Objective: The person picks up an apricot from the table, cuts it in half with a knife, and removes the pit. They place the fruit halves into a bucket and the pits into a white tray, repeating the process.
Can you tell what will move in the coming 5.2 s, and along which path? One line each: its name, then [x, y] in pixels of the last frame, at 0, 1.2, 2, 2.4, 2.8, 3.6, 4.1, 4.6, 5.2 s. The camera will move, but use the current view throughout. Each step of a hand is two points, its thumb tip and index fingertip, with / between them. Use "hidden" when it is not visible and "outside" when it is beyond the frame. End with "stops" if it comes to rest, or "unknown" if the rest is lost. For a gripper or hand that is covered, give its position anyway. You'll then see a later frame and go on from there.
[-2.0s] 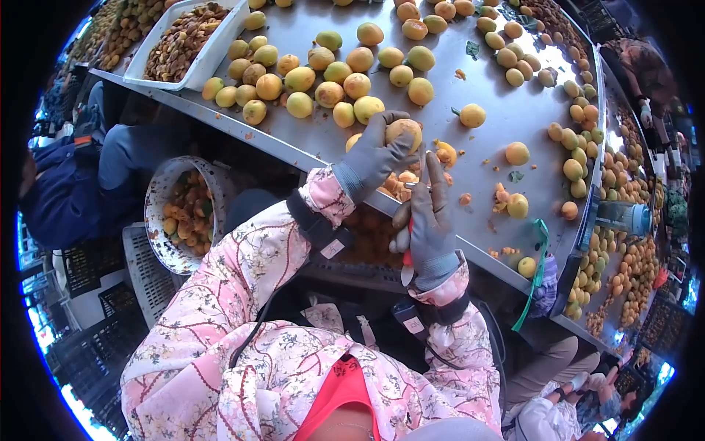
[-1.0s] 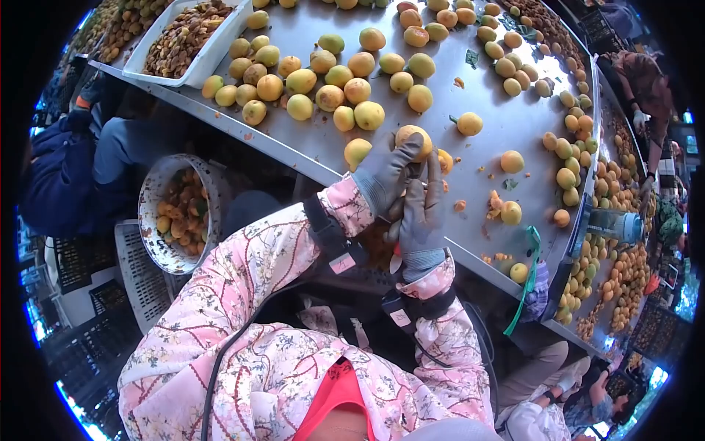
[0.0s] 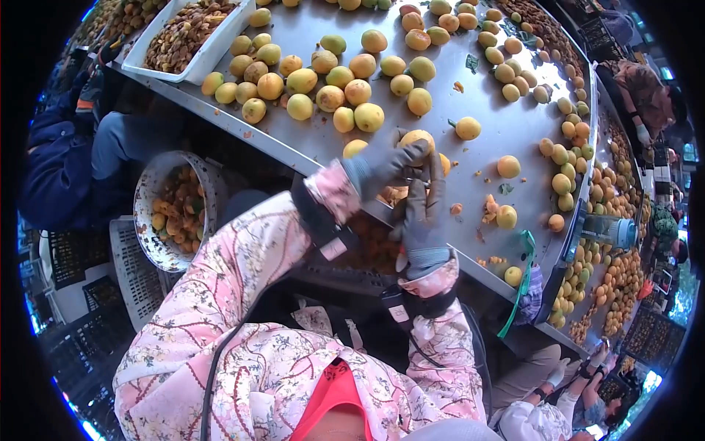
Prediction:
red-handled knife: [414, 204] [420, 184] [419, 208] [432, 225] [436, 231] [478, 206] [459, 211] [416, 218] [422, 216]
orange-yellow apricot: [416, 147] [412, 141] [420, 167] [426, 167] [430, 178] [405, 172] [408, 175] [401, 166] [395, 161]
left hand: [424, 141]/[425, 144] [431, 154]/[411, 134] [433, 182]/[424, 170] [422, 163]/[420, 158] [419, 183]/[423, 167] [407, 149]/[423, 162] [408, 150]/[425, 161] [393, 141]/[413, 153] [386, 139]/[404, 153]
right hand: [418, 183]/[429, 156] [405, 178]/[416, 165] [407, 193]/[427, 149] [432, 190]/[422, 180] [443, 193]/[420, 181] [513, 180]/[506, 163] [487, 172]/[470, 164] [422, 188]/[423, 172] [435, 186]/[422, 190]

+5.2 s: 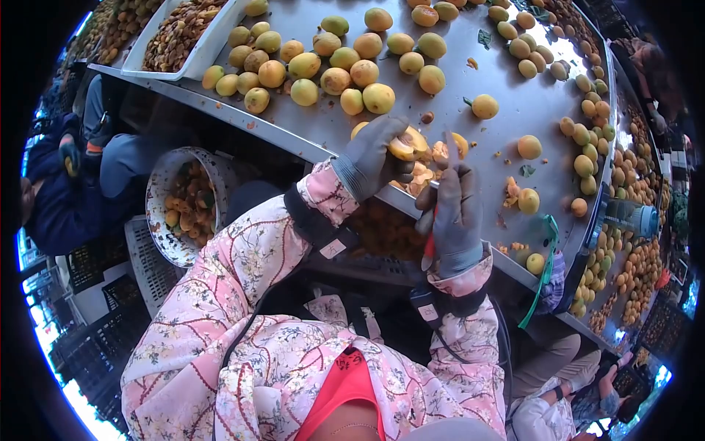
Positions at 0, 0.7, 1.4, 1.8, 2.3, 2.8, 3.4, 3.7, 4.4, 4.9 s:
red-handled knife: [438, 204] [409, 212] [425, 164] [476, 198] [511, 182] [485, 210] [506, 193] [487, 197] [464, 191] [455, 198]
orange-yellow apricot: [408, 144] [399, 131] [402, 131] [403, 139] [418, 158] [411, 154] [420, 141] [417, 140] [407, 136] [411, 137]
left hand: [396, 120]/[417, 135] [384, 100]/[406, 115] [392, 98]/[407, 117] [397, 104]/[415, 129] [431, 184]/[439, 150] [413, 172]/[427, 144] [419, 129]/[424, 116] [421, 138]/[423, 118] [413, 109]/[427, 108] [399, 103]/[420, 119]
right hand: [451, 171]/[437, 174] [414, 177]/[403, 181] [420, 179]/[422, 179] [481, 159]/[479, 153] [521, 164]/[527, 139] [458, 190]/[453, 176] [504, 166]/[482, 156] [472, 169]/[462, 159] [453, 164]/[436, 155] [456, 172]/[434, 158]

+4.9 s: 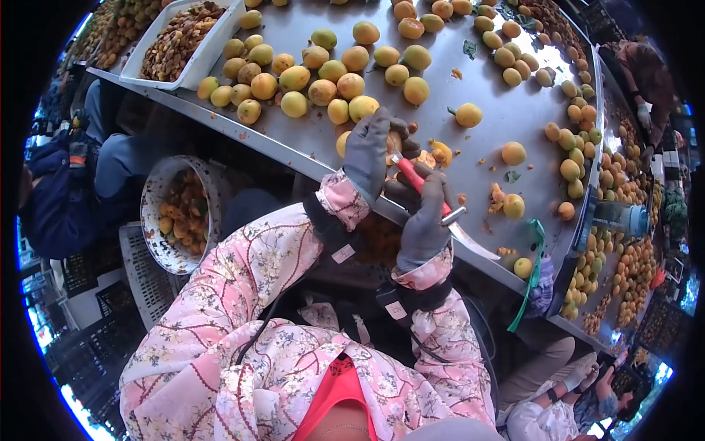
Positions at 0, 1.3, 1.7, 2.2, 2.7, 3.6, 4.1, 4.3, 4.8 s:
red-handled knife: [436, 203] [457, 190] [450, 194] [451, 197] [472, 213] [473, 218] [489, 225] [493, 219] [497, 203]
orange-yellow apricot: [393, 146] [416, 147] [414, 154] [421, 155] [420, 160] [416, 170] [410, 158] [405, 183] [387, 252]
left hand: [382, 114]/[402, 129] [419, 129]/[430, 132] [408, 122]/[419, 130] [413, 132]/[428, 135] [415, 135]/[427, 144] [419, 190]/[437, 162] [429, 171]/[424, 175] [432, 193]/[425, 182] [390, 262]/[414, 234]
right hand: [436, 178]/[415, 166] [471, 181]/[444, 165] [463, 184]/[439, 170] [464, 187]/[445, 172] [456, 186]/[445, 175] [468, 192]/[444, 184] [481, 197]/[464, 185] [491, 190]/[475, 175] [502, 177]/[477, 167]

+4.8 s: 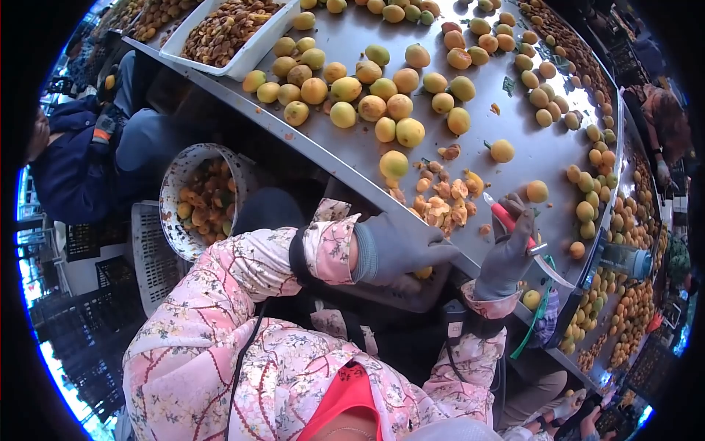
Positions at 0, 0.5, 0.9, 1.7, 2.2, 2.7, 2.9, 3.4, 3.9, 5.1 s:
red-handled knife: [524, 237] [498, 233] [517, 231] [478, 219] [471, 215] [463, 211] [457, 210] [468, 211] [473, 212] [453, 208]
yellow-green apricot: [410, 132] [422, 140] [434, 147] [445, 161] [449, 168] [446, 167] [453, 166] [418, 114] [445, 153] [443, 161]
yellow apricot with orange side: [393, 165] [403, 174] [411, 182] [425, 193] stops
left hand: [424, 280]/[449, 257] [414, 157]/[425, 121] [443, 145]/[438, 141] [446, 176]/[459, 149] [453, 184]/[467, 155] [455, 175]/[462, 156] [460, 161]/[470, 160] [415, 104]/[422, 103] [447, 152]/[458, 137] [448, 158]/[457, 156]
right hand: [532, 215]/[510, 203] [518, 205]/[502, 203] [505, 220]/[504, 212] [472, 222]/[465, 220] [473, 230]/[486, 193] [457, 225]/[469, 192] [451, 217]/[466, 185] [463, 222]/[479, 190] [468, 225]/[482, 188] [443, 218]/[459, 184]

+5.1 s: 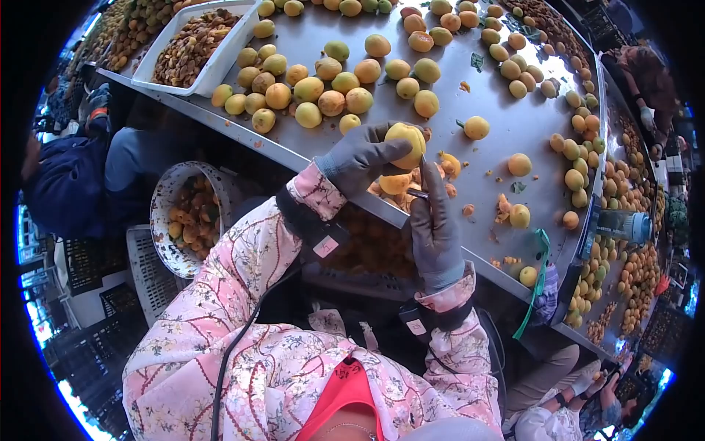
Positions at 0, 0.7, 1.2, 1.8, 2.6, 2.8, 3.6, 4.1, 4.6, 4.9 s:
red-handled knife: [423, 192] [410, 214] [405, 237] [424, 219] [423, 212] [421, 207] [426, 182] [438, 195] [436, 199] [430, 224]
yellow-green apricot: [404, 146] [425, 153] [431, 163] [421, 156] [419, 157] [421, 151] [414, 142] [429, 168] [431, 176] [430, 180]
left hand: [407, 141]/[421, 138] [422, 147]/[431, 139] [427, 148]/[443, 164] [437, 154]/[439, 151] [424, 145]/[434, 151] [415, 131]/[433, 141] [426, 131]/[424, 142] [447, 182]/[438, 165] [451, 194]/[444, 169] [450, 193]/[444, 176]
right hand: [414, 203]/[426, 167] [426, 195]/[443, 169] [417, 198]/[412, 202] [422, 189]/[418, 198] [419, 190]/[413, 195] [421, 189]/[419, 183] [414, 181]/[422, 180] [420, 196]/[448, 153] [418, 201]/[437, 158] [416, 211]/[434, 166]

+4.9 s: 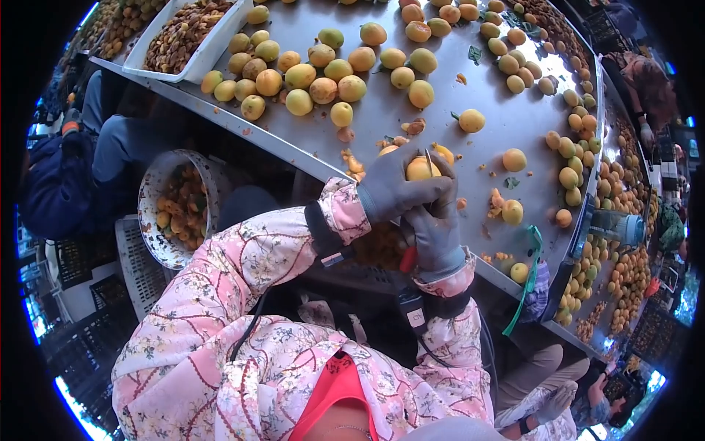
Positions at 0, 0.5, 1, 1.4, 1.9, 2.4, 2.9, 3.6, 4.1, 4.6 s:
red-handled knife: [422, 217] [430, 228] [435, 231] [437, 236] [451, 187] [437, 219] [486, 213] [471, 233] [476, 230] [516, 260]
yellow-green apricot: [423, 172] [432, 176] [435, 169] [416, 174] [414, 168] [413, 165] [399, 174] hidden hidden hidden
left hand: [444, 187]/[437, 169] [437, 177]/[436, 167] [407, 154]/[429, 151] [420, 158]/[426, 160] [426, 171]/[420, 158] [411, 145]/[419, 151] [409, 157]/[418, 158] [343, 246]/[333, 236] [282, 191]/[295, 197] [401, 148]/[412, 154]
right hand: [408, 203]/[428, 158] [419, 202]/[441, 157] [449, 187]/[440, 176] [440, 192]/[452, 158] [428, 176]/[430, 179] [451, 175]/[440, 177] [475, 181]/[473, 189] [479, 193]/[473, 188] [488, 199]/[487, 181] [534, 241]/[530, 230]

